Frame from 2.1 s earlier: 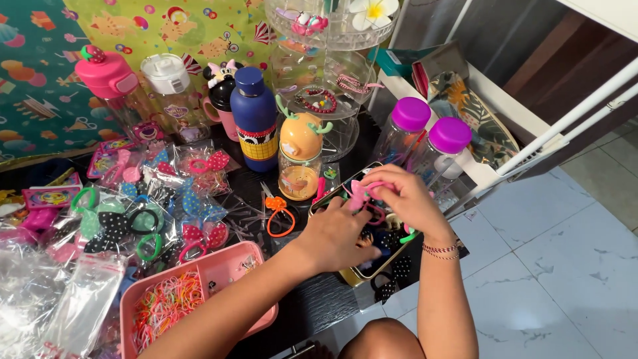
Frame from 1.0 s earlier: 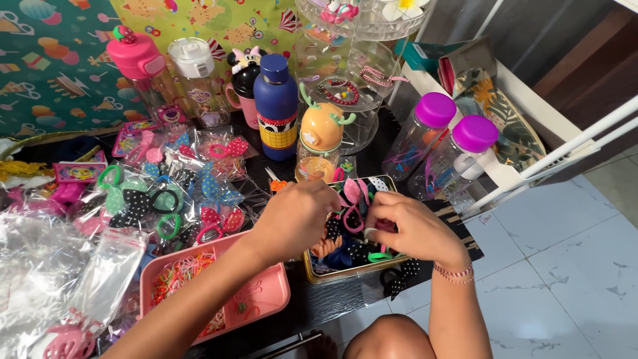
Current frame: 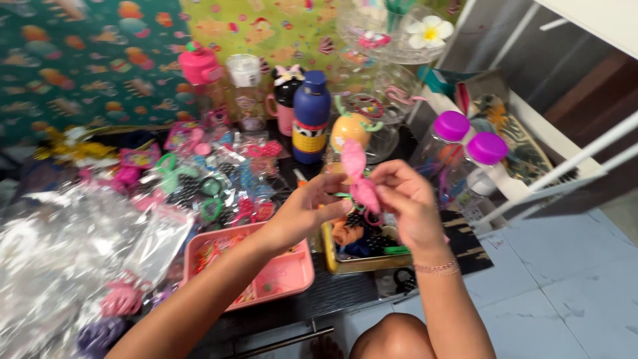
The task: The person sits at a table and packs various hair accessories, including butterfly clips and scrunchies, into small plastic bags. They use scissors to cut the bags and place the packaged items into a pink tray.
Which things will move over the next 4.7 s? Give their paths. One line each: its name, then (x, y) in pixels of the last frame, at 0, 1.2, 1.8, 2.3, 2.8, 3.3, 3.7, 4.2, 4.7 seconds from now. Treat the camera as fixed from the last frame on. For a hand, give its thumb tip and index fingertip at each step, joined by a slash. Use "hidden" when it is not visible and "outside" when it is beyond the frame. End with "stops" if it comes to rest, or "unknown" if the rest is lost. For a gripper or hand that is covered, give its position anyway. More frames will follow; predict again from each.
pink polka-dot bow hair tie: (359, 179) (227, 188) (206, 188) (215, 192) (219, 186) (216, 191) (222, 188) (232, 185) (271, 163)
pack of small clear bags with red strips: (159, 242) (162, 230) (189, 241) (200, 237) (205, 233) (203, 231) (205, 234) (203, 239) (165, 236)
small clear plastic bag: hidden hidden hidden hidden hidden hidden hidden (223, 223) (241, 196)
left hand: (352, 207)/(347, 179) (190, 248)/(140, 217) (184, 236)/(181, 214) (211, 253)/(188, 197) (218, 255)/(193, 198) (218, 255)/(196, 199) (216, 260)/(188, 199) (218, 261)/(185, 203) (189, 256)/(143, 208)
right hand: (378, 189)/(375, 177) (218, 204)/(228, 160) (204, 231)/(205, 224) (221, 231)/(226, 224) (223, 223)/(226, 218) (226, 229)/(229, 225) (227, 220)/(232, 225) (223, 223)/(225, 220) (254, 184)/(254, 188)

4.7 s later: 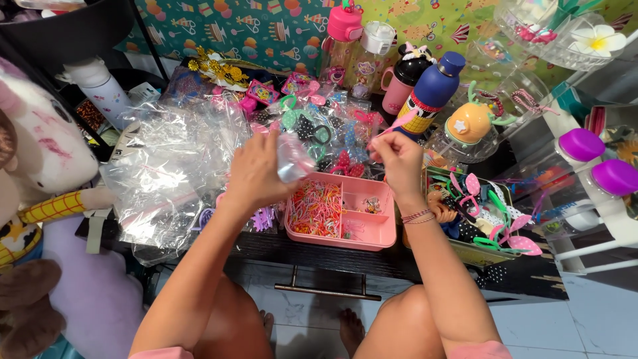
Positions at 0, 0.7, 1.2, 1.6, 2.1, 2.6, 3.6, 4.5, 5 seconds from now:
pink polka-dot bow hair tie: (396, 126) (379, 134) (377, 131) (379, 132) (419, 134) (391, 161) (385, 160) (378, 165) (358, 171)
pack of small clear bags with red strips: (288, 160) (249, 182) stops
small clear plastic bag: (357, 148) (355, 165) (352, 169) (353, 164) (368, 168) (369, 175) (370, 182) (365, 181) (358, 181)
left hand: (301, 184)/(278, 131) (353, 169)/(354, 160) (354, 163)/(341, 175) (355, 169)/(356, 157) (366, 169)/(359, 167) (368, 176)/(361, 170) (370, 181)/(364, 171) (370, 178)/(367, 160) (367, 174)/(369, 162)
right hand: (373, 140)/(371, 144) (360, 166)/(362, 158) (352, 164)/(349, 164) (361, 156)/(361, 163) (385, 162)/(381, 159) (405, 150)/(395, 148) (391, 156)/(391, 140) (372, 163)/(391, 137) (373, 170)/(362, 171)

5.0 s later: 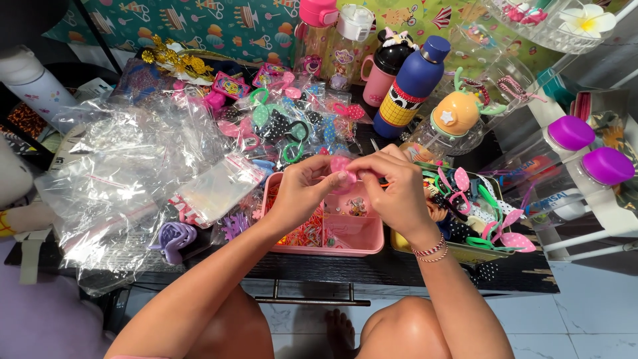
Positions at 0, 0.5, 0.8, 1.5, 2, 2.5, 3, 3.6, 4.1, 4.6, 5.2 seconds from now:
pink polka-dot bow hair tie: (342, 171) (338, 169) (340, 174) (332, 181) (322, 187) (331, 180) (321, 182) (335, 175) stops
small clear plastic bag: (343, 182) (338, 181) (338, 183) (332, 183) (324, 184) (331, 177) (324, 180) (335, 175) (335, 169) stops
left hand: (353, 174)/(354, 160) (335, 163)/(340, 156) (336, 160)/(342, 156) (324, 156)/(335, 153) (326, 156)/(337, 156) (320, 151)/(329, 149) (316, 151)/(327, 148) (335, 170)/(335, 156) (332, 175)/(326, 158) (336, 172)/(331, 155) (333, 172)/(332, 162)
right hand: (359, 169)/(346, 171) (356, 171)/(352, 162) (350, 174)/(343, 167) (359, 176)/(340, 172) (337, 184)/(334, 184) (342, 176)/(341, 162) (342, 173)/(337, 176) (349, 165)/(350, 178) (358, 161)/(355, 155) (352, 169)/(352, 167) (360, 162)/(375, 134)

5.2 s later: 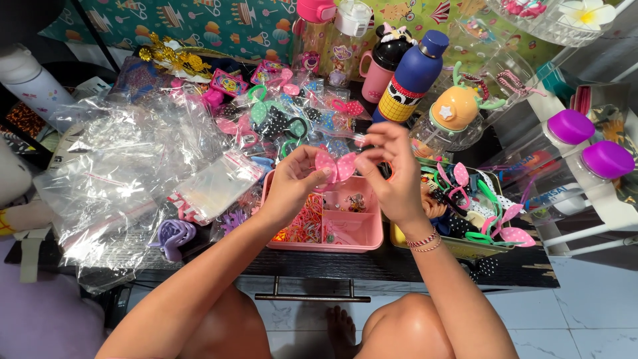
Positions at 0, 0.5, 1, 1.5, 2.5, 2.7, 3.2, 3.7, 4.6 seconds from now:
pink polka-dot bow hair tie: (335, 169) (336, 172) (335, 183) (331, 199) (301, 176) (303, 176) (314, 180) (337, 189) (334, 198)
small clear plastic bag: (336, 163) (336, 166) (334, 176) (330, 191) (301, 174) (303, 174) (314, 179) (337, 190) (334, 201)
left hand: (332, 168)/(331, 158) (316, 150)/(319, 147) (328, 161)/(331, 154) (328, 170)/(337, 169) (280, 145)/(287, 144) (283, 146)/(290, 145) (295, 151)/(301, 148) (321, 165)/(318, 154) (312, 176)/(321, 177)
right hand: (359, 158)/(373, 129) (356, 158)/(363, 133) (336, 158)/(336, 154) (338, 161)/(336, 167) (399, 167)/(401, 169) (386, 182)/(386, 186) (376, 165)/(370, 163) (350, 163)/(344, 160) (364, 175)/(355, 186)

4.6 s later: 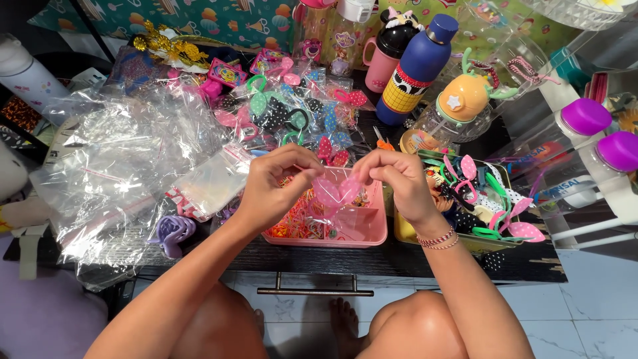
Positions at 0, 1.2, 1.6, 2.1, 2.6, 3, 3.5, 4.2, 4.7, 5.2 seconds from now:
pink polka-dot bow hair tie: (336, 194) (325, 146) stops
pack of small clear bags with red strips: (212, 182) (212, 182) (227, 175) (225, 164) (236, 167) (245, 168) (248, 168) (212, 194) stops
small clear plastic bag: (336, 197) (326, 147) stops
small clear plastic bag: hidden hidden hidden hidden hidden hidden (258, 163) (292, 148) (327, 171) (343, 177)
left hand: (313, 171)/(322, 172) (299, 85)/(268, 83) (254, 203)/(218, 158) (240, 191)/(225, 128) (249, 192)/(234, 128) (249, 197)/(233, 130) (252, 196)/(234, 133) (266, 160)/(243, 113) (328, 160)/(318, 163) (339, 163)/(326, 165)
right hand: (368, 169)/(358, 181) (356, 170)/(356, 189) (291, 177)/(288, 172) (254, 163)/(253, 156) (260, 170)/(260, 166) (265, 157)/(254, 156) (261, 165)/(262, 160) (308, 144)/(313, 132) (337, 157)/(340, 158) (350, 162)/(352, 165)

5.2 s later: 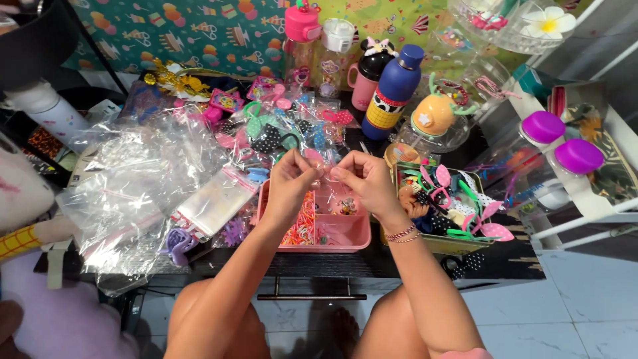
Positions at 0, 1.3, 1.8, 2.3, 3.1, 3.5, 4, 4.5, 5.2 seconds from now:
small clear plastic bag: (325, 182) (328, 207) (326, 223) (329, 209) (327, 203) (334, 204) (329, 213) (331, 212) (316, 234)
left hand: (321, 171)/(310, 173) (328, 199)/(328, 201) (325, 206)/(321, 213) (322, 195)/(325, 174) (326, 197)/(325, 195) (336, 209)/(339, 208) (333, 206)/(330, 208) (325, 193)/(331, 212) (330, 206)/(325, 210)
right hand: (330, 169)/(332, 172) (328, 204)/(331, 204) (336, 206)/(338, 209) (344, 187)/(344, 205) (332, 197)/(327, 185) (341, 191)/(347, 208) (339, 190)/(335, 201) (343, 191)/(344, 215) (331, 206)/(329, 212)

